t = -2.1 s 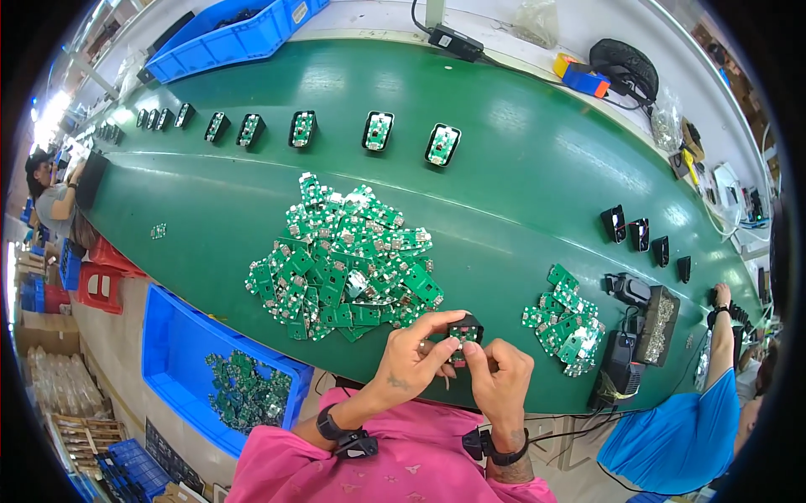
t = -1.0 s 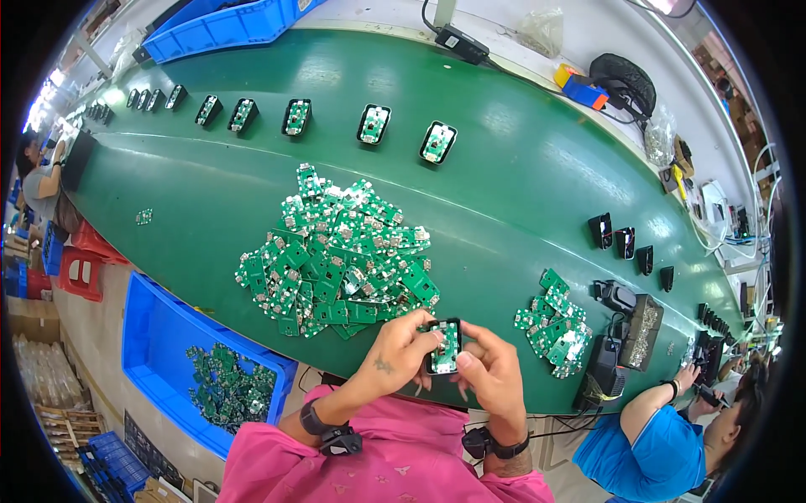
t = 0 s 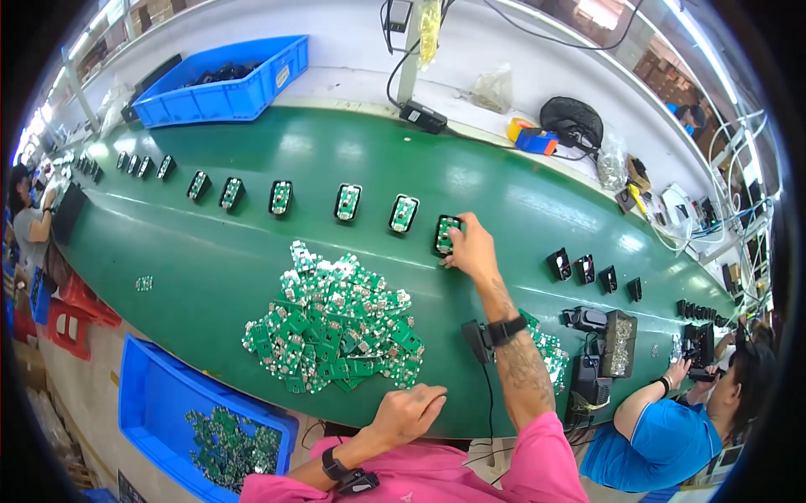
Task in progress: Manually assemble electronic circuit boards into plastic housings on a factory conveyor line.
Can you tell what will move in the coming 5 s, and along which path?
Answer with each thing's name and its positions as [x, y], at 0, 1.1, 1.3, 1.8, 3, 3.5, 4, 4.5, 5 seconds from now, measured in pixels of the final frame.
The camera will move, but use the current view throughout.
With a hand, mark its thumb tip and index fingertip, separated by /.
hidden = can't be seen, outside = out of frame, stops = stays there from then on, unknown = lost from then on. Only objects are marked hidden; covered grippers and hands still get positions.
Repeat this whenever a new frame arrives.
black housing with green circuit board: [447, 234] [429, 225] stops
black plastic housing: [559, 264] [424, 389] [478, 369] [486, 366] [438, 412] [436, 397] [435, 393] [440, 391] [450, 387]
green circuit board: hidden hidden hidden hidden [465, 395] [485, 389] [468, 393] [456, 391] [458, 385]
left hand: [443, 401]/[444, 393] [435, 405]/[435, 358] [456, 401]/[473, 379] [454, 400]/[459, 359] [445, 394]/[460, 386] [453, 393]/[455, 377] [449, 393]/[452, 387] [451, 399]/[454, 371] [451, 396]/[452, 359]
right hand: [455, 230]/[459, 220] [486, 372]/[499, 344] [552, 341]/[559, 322] [538, 356]/[540, 340] [469, 397]/[467, 379] [481, 394]/[492, 368] [460, 404]/[479, 371] [459, 400]/[470, 373] [464, 390]/[472, 373]

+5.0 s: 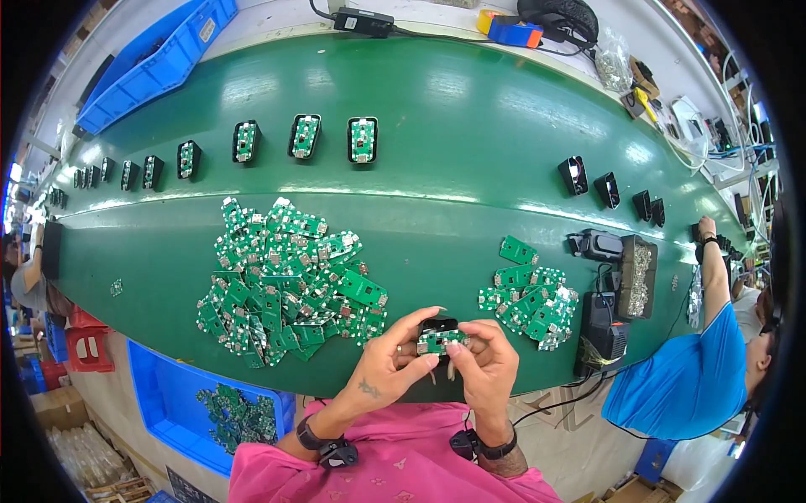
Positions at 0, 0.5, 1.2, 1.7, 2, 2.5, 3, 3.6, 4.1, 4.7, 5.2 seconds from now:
black plastic housing: [438, 337] [438, 342] [435, 339] [437, 339] [433, 335] [440, 347] [454, 356] [448, 356] [443, 354] [447, 364] [457, 169]
green circuit board: [441, 342] [438, 344] [441, 350] [447, 349] [442, 343] [449, 352] [462, 363] [445, 365] [443, 359] [447, 367] [457, 169]
left hand: [432, 357]/[432, 309] [429, 355]/[434, 315] [426, 362]/[435, 321] [426, 363]/[441, 332] [424, 358]/[440, 327] [410, 370]/[408, 323] [416, 370]/[425, 334] [409, 352]/[425, 319] [417, 344]/[418, 318] [417, 344]/[416, 323] [422, 351]/[426, 336]
right hand: [449, 348]/[458, 326] [450, 349]/[444, 338] [452, 362]/[456, 363] [448, 361]/[453, 364] [446, 352]/[449, 352] [438, 355]/[438, 352] [443, 359]/[446, 363] [441, 360]/[445, 368] [437, 346]/[446, 336] [430, 343]/[435, 313] [430, 158]/[436, 153]

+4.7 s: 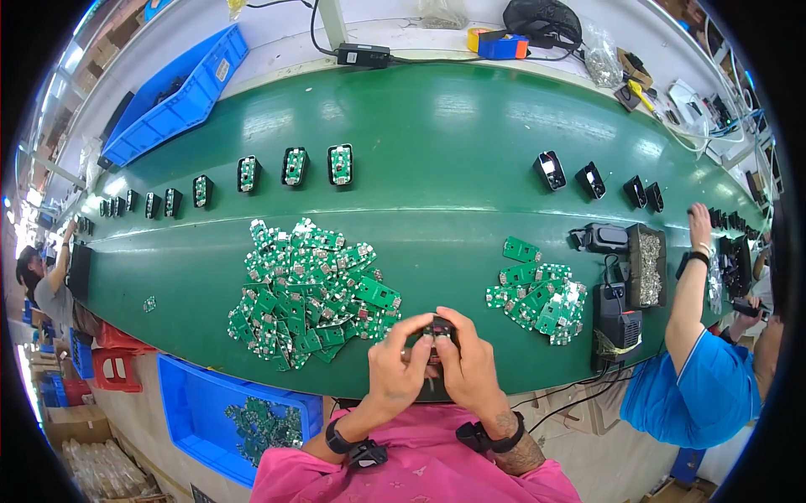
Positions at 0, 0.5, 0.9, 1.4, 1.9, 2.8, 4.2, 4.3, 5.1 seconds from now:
black plastic housing: [437, 342] [442, 175] [426, 160] stops
green circuit board: [437, 345] [442, 175] [426, 160] stops
black plastic housing: [549, 171] [549, 171] [542, 169] [424, 342] [425, 355] [418, 345] [448, 336] stops
green circuit board: hidden hidden hidden hidden hidden [454, 390] [446, 344] stops
left hand: [426, 343]/[424, 323] [434, 353]/[438, 338] [437, 350]/[440, 339] [446, 356]/[417, 312] [442, 379]/[425, 334] [424, 351]/[431, 346] [442, 358]/[438, 311] [440, 357]/[438, 312] [438, 357]/[438, 318]
right hand: [438, 342]/[441, 313] [429, 175]/[435, 170] [518, 161]/[545, 148] [416, 348]/[427, 319] [435, 359]/[443, 357] [463, 401]/[457, 386] [455, 362]/[450, 347] [455, 362]/[449, 347] [464, 356]/[462, 356]

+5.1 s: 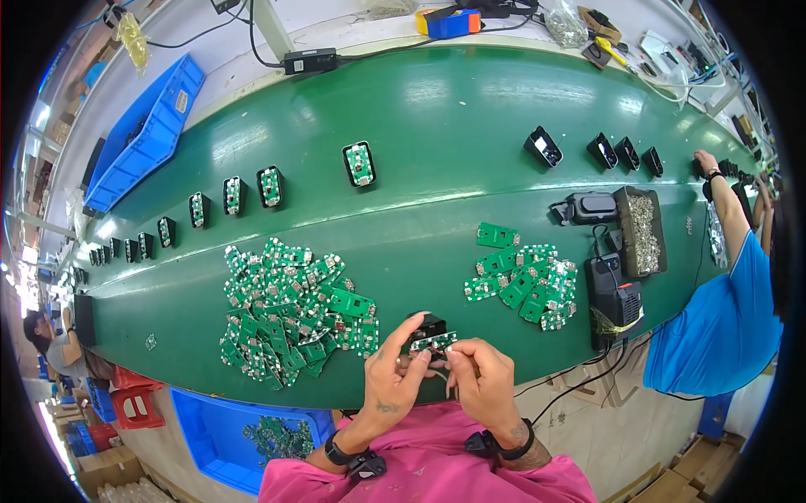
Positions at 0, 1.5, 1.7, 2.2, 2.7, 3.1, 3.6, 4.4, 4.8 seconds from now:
black plastic housing: [428, 336] [433, 341] [436, 340] [440, 319] [445, 329] [437, 314] [420, 332] [442, 316] [433, 301]
green circuit board: [433, 342] [440, 354] [444, 352] [445, 327] [450, 330] [441, 321] [420, 333] [444, 318] [426, 251]
left hand: [426, 357]/[420, 318] [424, 365]/[438, 337] [428, 364]/[440, 338] [432, 346]/[425, 307] [431, 355]/[433, 314] [427, 341]/[427, 309] [400, 356]/[398, 316] [418, 337]/[412, 313] [421, 317]/[416, 296]
right hand: [451, 354]/[450, 354] [446, 368]/[451, 369] [448, 365]/[453, 365] [461, 336]/[462, 337] [452, 330]/[454, 347] [440, 340]/[451, 353] [422, 343]/[431, 352] [418, 332]/[432, 299] [419, 319]/[423, 291]

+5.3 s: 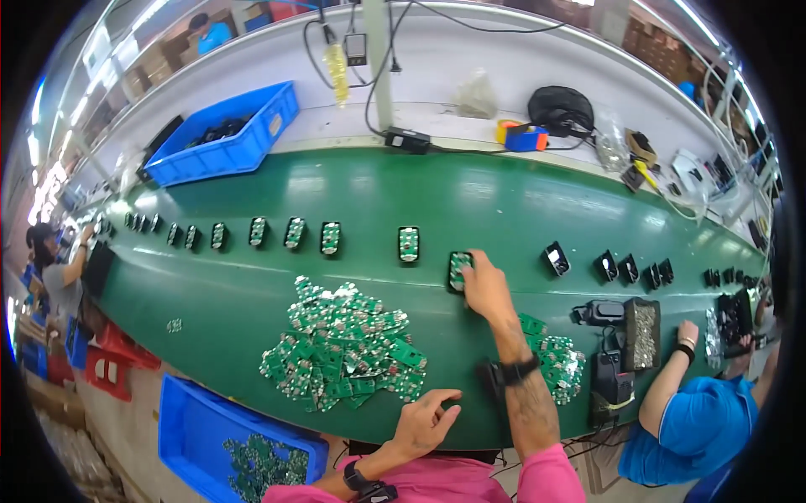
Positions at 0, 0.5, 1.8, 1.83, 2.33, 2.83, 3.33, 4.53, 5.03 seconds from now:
black plastic housing: [460, 272] [435, 252] stops
green circuit board: [460, 272] [435, 252] stops
black plastic housing: [555, 260] [552, 258] [458, 404] [457, 405] [456, 411] [452, 407] [458, 379] [474, 366] [470, 361]
green circuit board: hidden hidden [504, 357] [501, 364] [474, 382] [465, 390] [465, 392] hidden hidden
left hand: [455, 409]/[455, 391] [456, 412]/[458, 401] [458, 408]/[462, 407] [458, 407]/[462, 405] [457, 403]/[463, 405] [450, 391]/[457, 397] [460, 400]/[460, 364] [482, 378]/[488, 352] [476, 371]/[481, 344]
right hand: [467, 269]/[470, 253] [551, 263]/[571, 247] [508, 360]/[515, 332] [503, 367]/[510, 340] [482, 394]/[488, 382] [471, 404]/[477, 391] [489, 397]/[484, 387] [491, 373]/[487, 366] [478, 370]/[478, 367]

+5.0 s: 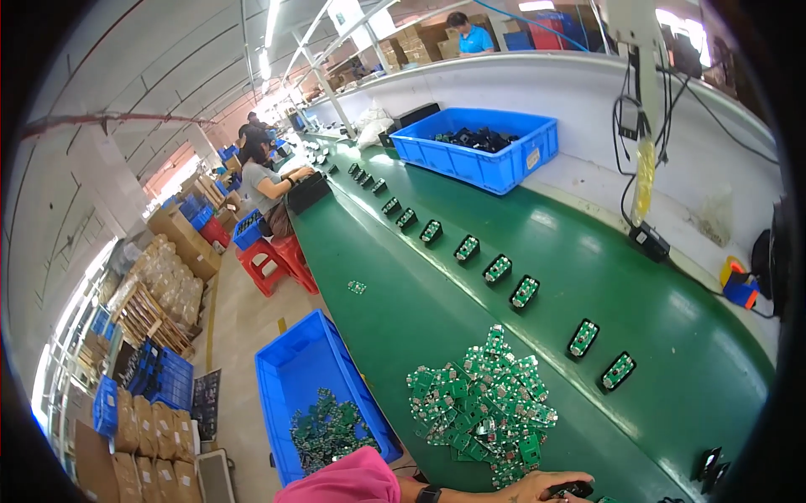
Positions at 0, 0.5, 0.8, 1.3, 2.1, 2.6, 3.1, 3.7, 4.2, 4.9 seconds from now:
black plastic housing: [570, 489] hidden hidden hidden hidden hidden [565, 479] [563, 465] [562, 465] [569, 463]
green circuit board: hidden hidden hidden hidden hidden hidden [560, 483] [560, 469] [561, 469] [570, 470]
left hand: [566, 499]/[590, 480] outside/[574, 492] outside/[566, 491] outside/[528, 497] outside/[484, 480] [530, 497]/[555, 471] [556, 491]/[580, 464] [562, 480]/[580, 454] [562, 477]/[579, 452] [565, 474]/[583, 447]
right hand: [568, 501]/[570, 497] outside [558, 502]/outside unknown

